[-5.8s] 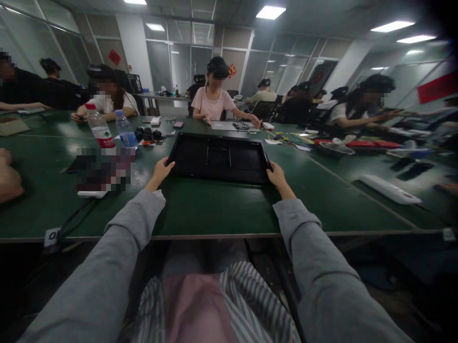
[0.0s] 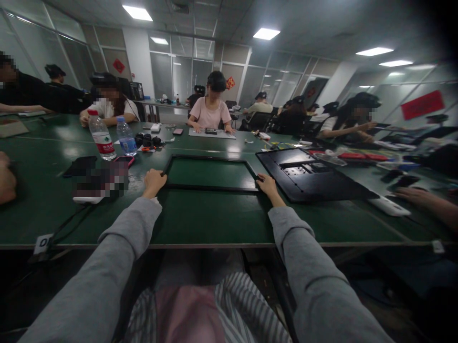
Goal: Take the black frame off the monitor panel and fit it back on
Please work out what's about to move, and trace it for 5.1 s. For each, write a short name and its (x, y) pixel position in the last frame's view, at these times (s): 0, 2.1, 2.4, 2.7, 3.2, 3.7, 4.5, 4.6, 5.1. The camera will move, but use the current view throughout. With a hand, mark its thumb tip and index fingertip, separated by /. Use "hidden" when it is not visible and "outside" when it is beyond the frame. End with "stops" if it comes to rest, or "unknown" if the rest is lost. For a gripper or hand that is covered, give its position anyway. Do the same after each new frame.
black rectangular bezel frame: (211, 172) (222, 147) (221, 136) (219, 134) (222, 150) (214, 162) (213, 164) stops
black monitor back panel: (309, 174) (306, 172) (287, 168) (259, 162) (215, 167) stops
left hand: (171, 172)/(169, 175) (185, 172)/(177, 172) (183, 168)/(176, 168) (182, 166)/(174, 166) (185, 173)/(177, 170) (182, 179)/(177, 176) (172, 172)/(169, 164) (168, 172)/(168, 165) (166, 170)/(165, 171)
right hand: (257, 181)/(255, 176) (306, 191)/(326, 186) unknown

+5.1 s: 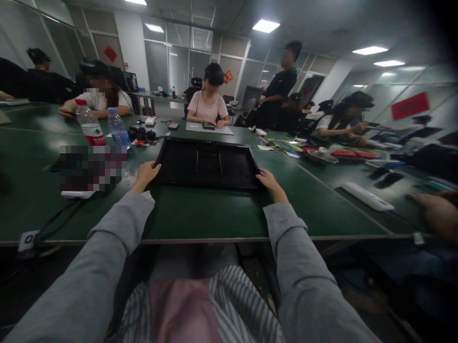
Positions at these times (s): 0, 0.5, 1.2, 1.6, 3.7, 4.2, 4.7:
black rectangular bezel frame: (208, 162) (208, 164) (210, 166) (212, 169) (251, 146) (216, 150) (203, 160)
black monitor back panel: (208, 163) (208, 165) (210, 167) (212, 169) (301, 171) stops
left hand: (160, 166)/(159, 167) (161, 165)/(159, 167) (161, 166)/(159, 167) (164, 165)/(162, 168) (158, 163)/(156, 158) (161, 159)/(158, 155) (157, 166)/(159, 168)
right hand: (255, 176)/(254, 169) (253, 175)/(256, 167) (255, 174)/(255, 169) (256, 171)/(258, 162) (275, 161)/(287, 148) (261, 163)/(270, 151) (249, 175)/(249, 167)

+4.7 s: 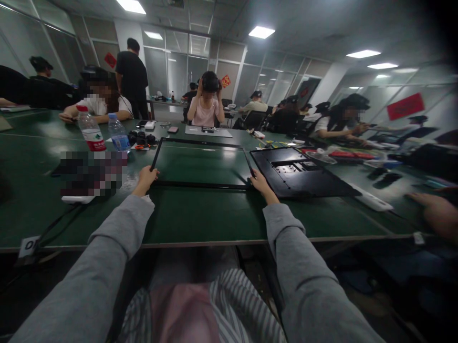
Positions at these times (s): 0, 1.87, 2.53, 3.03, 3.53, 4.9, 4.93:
black rectangular bezel frame: (203, 163) (207, 169) (211, 165) (212, 152) (212, 144) (211, 163) (211, 164)
black monitor back panel: (299, 172) (299, 172) (299, 172) hidden hidden (211, 165) (211, 165)
right hand: (248, 177)/(248, 169) (249, 180)/(250, 168) (310, 181)/(342, 182) unknown

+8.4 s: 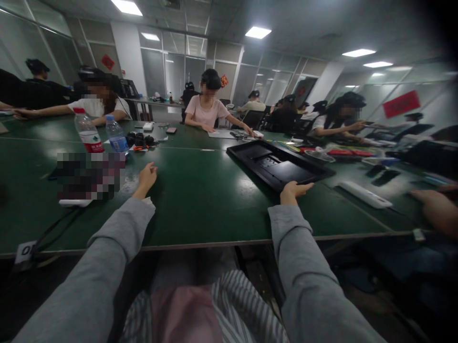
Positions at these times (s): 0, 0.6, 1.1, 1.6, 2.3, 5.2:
black rectangular bezel frame: (278, 164) (275, 157) (271, 149) (216, 148) (207, 168) (206, 158)
black monitor back panel: (278, 165) (289, 168) (302, 172) stops
left hand: (155, 169)/(155, 162) (153, 169)/(155, 163) (154, 168)/(152, 161) (161, 160)/(154, 158) (160, 173)/(159, 172) (174, 177)/(169, 173)

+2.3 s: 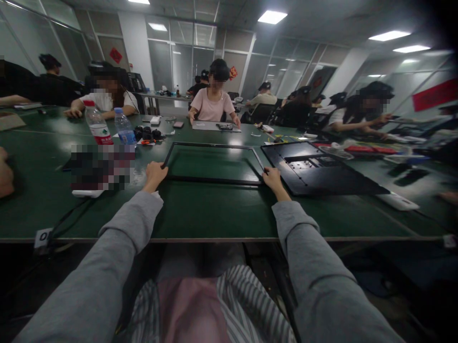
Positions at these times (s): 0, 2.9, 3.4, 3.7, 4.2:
black rectangular bezel frame: (215, 163) (214, 153) (213, 159) stops
black monitor back panel: (317, 169) (317, 169) (317, 169) (317, 169) (214, 160)
left hand: (166, 168)/(166, 166) (181, 171)/(175, 167) unknown
right hand: (263, 174)/(261, 170) (260, 164)/(260, 160) (259, 168)/(259, 162) (269, 161)/(280, 155) (259, 165)/(260, 161)

